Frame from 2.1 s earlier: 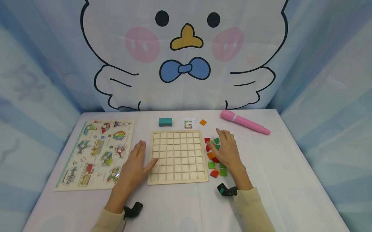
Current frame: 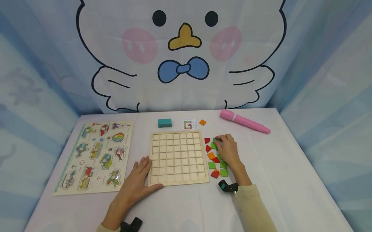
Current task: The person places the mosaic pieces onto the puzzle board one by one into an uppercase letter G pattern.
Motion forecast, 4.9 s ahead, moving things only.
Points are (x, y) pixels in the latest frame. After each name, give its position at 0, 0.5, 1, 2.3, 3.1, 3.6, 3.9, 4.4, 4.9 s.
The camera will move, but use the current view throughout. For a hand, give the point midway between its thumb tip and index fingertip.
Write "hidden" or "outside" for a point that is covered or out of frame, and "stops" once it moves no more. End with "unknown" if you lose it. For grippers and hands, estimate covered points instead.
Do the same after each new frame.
dark green quarter-circle tile: (216, 140) (216, 140) (214, 133) (178, 135) (164, 142) stops
right hand: (215, 139) (217, 139) (213, 133) (179, 134) (166, 139) (164, 141) (165, 141) (168, 136) (176, 135)

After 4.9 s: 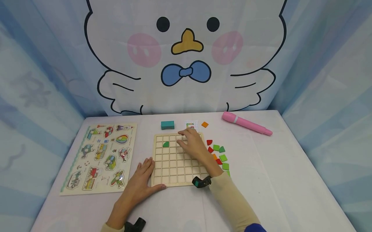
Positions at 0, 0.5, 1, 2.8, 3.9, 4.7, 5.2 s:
light green square tile: (216, 148) (216, 148) hidden (216, 147) (211, 142) (191, 139) (181, 140)
right hand: (179, 137) (191, 136) (201, 136) (215, 145) (210, 142) (194, 139) (183, 139)

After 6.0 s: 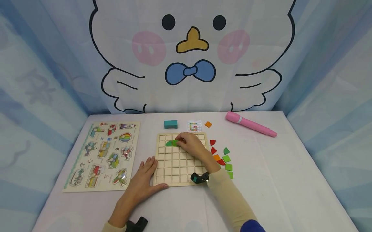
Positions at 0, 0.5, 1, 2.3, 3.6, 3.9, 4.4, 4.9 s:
orange square tile: (208, 124) (208, 124) (208, 124) hidden (208, 125) (207, 124) (201, 124) (191, 130)
right hand: (177, 141) (177, 142) (177, 140) (199, 125) (209, 124) (208, 123) (202, 124) (193, 130)

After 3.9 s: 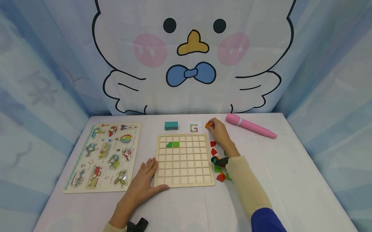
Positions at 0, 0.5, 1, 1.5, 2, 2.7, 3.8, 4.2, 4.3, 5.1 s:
orange square tile: (208, 126) (202, 126) (192, 131) (185, 138) (183, 142) stops
right hand: (209, 125) (202, 126) (193, 131) (187, 137) (185, 141) (184, 142) (195, 140) (204, 140) (207, 139) (221, 144)

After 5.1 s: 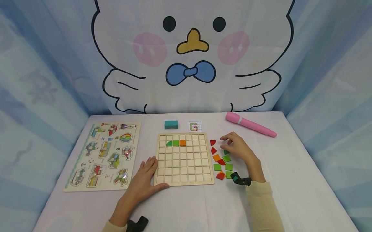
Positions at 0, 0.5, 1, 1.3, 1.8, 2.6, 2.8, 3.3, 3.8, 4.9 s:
dark green quarter-circle tile: (226, 152) (226, 152) (226, 151) (226, 151) (218, 147) (199, 143) (196, 143) (190, 142) stops
right hand: (221, 143) (227, 147) (227, 149) (227, 149) (219, 146) (202, 142) (199, 142) (192, 141) (190, 142) (195, 139)

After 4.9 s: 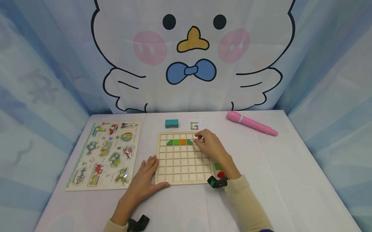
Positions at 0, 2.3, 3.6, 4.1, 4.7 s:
light green square tile: hidden (228, 156) (207, 142) (194, 142) (182, 144)
right hand: (196, 138) (228, 155) (208, 142) (195, 142) (184, 143)

